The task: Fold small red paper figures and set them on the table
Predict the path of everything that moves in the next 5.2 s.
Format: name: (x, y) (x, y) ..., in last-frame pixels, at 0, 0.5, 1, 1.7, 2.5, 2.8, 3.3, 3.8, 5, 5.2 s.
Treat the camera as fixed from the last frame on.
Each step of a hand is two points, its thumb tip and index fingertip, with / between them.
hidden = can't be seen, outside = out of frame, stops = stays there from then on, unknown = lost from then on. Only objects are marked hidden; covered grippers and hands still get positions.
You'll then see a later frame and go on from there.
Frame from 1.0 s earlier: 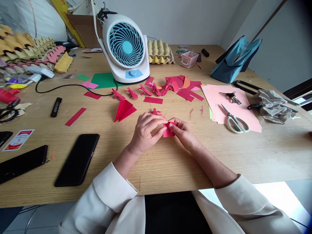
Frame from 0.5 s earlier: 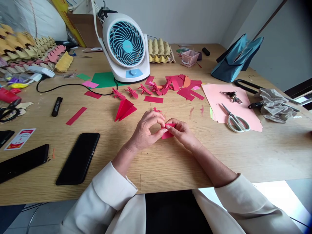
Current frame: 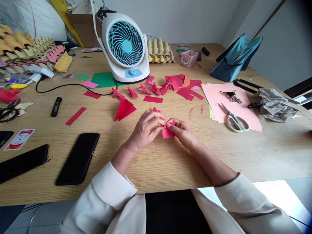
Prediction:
left hand: (163, 126)/(165, 127) (165, 125)/(163, 126) (164, 125)/(162, 127) (161, 123)/(158, 126) (161, 123)/(157, 128) (164, 125)/(160, 123) (162, 125)/(162, 125) stops
right hand: (166, 123)/(168, 130) (165, 124)/(167, 129) (167, 122)/(168, 128) (161, 129)/(165, 131) (161, 128)/(166, 132) (163, 127)/(167, 130) (163, 127)/(166, 131) (163, 127)/(166, 132) (161, 129)/(166, 133) (161, 129)/(166, 134)

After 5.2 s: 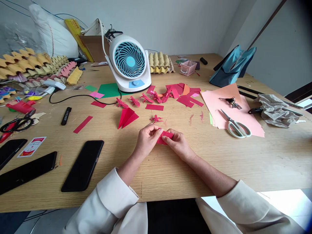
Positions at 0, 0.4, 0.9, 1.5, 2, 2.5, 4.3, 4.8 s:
small red folding paper: (164, 137) (164, 136) (164, 135) (165, 139) (165, 139) (166, 138) (160, 149) (170, 144)
red paper airplane: (127, 117) (127, 117) (127, 117) (127, 117) (127, 117) (127, 117) (137, 124) (160, 109)
left hand: (162, 129)/(161, 134) (158, 124)/(162, 130) (164, 130)/(163, 132) (167, 133)/(162, 140) (167, 133)/(162, 140) (166, 134)/(164, 133) (146, 121)/(140, 114) (161, 106)/(157, 101)
right hand: (162, 136)/(167, 140) (162, 135)/(167, 139) (163, 134)/(166, 137) (167, 130)/(168, 131) (167, 131)/(168, 131) (167, 129)/(169, 133) (161, 142)/(164, 145) (172, 135)/(173, 140)

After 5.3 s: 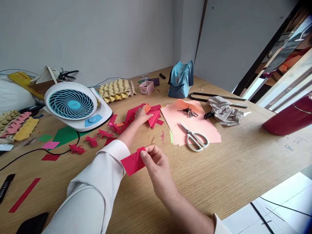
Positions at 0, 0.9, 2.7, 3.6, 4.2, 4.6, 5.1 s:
small red folding paper: (134, 161) (136, 161) (112, 185) (117, 189) (118, 183) (116, 185) (119, 187)
red paper airplane: (127, 137) (150, 121) stops
right hand: (140, 152)/(141, 157) (138, 155)/(144, 155) (98, 201)/(103, 191) (114, 185)/(124, 184) (118, 178)/(127, 177) (118, 184)/(123, 178) (127, 184)/(127, 182)

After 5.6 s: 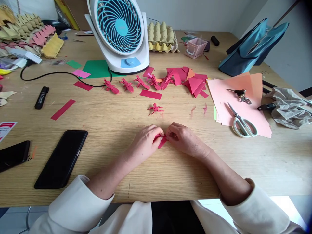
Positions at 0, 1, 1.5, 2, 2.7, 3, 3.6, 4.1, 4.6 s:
small red folding paper: (161, 141) (162, 140) (163, 140) (162, 140) (160, 134) (160, 135) (159, 136) (159, 133) (159, 133)
left hand: (159, 137)/(163, 140) (161, 137)/(162, 139) (161, 136)/(163, 137) (163, 137)/(163, 138) (165, 130)/(163, 127) (166, 131)/(165, 130) (164, 129)/(163, 134) (161, 128)/(162, 130) (162, 130)/(163, 132)
right hand: (171, 136)/(169, 139) (171, 137)/(168, 139) (171, 136)/(167, 138) (170, 138)/(169, 139) (169, 134)/(167, 131) (167, 133)/(166, 130) (166, 131)/(167, 131) (167, 131)/(168, 131) (165, 133)/(166, 134)

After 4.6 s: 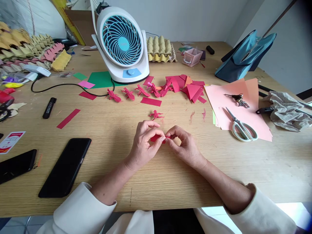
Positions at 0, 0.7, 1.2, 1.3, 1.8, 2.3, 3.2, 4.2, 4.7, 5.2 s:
small red folding paper: (160, 139) (160, 139) (160, 139) (160, 138) (166, 137) (166, 136) (166, 136) (165, 138) stops

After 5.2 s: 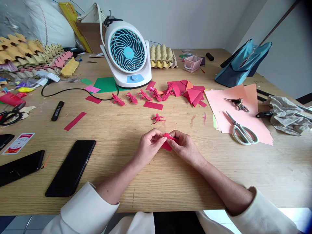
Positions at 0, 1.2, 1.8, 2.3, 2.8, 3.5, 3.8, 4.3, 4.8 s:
small red folding paper: (167, 142) (168, 141) (171, 144) (174, 141) (174, 141) (175, 139) (175, 139) (174, 141) (174, 142)

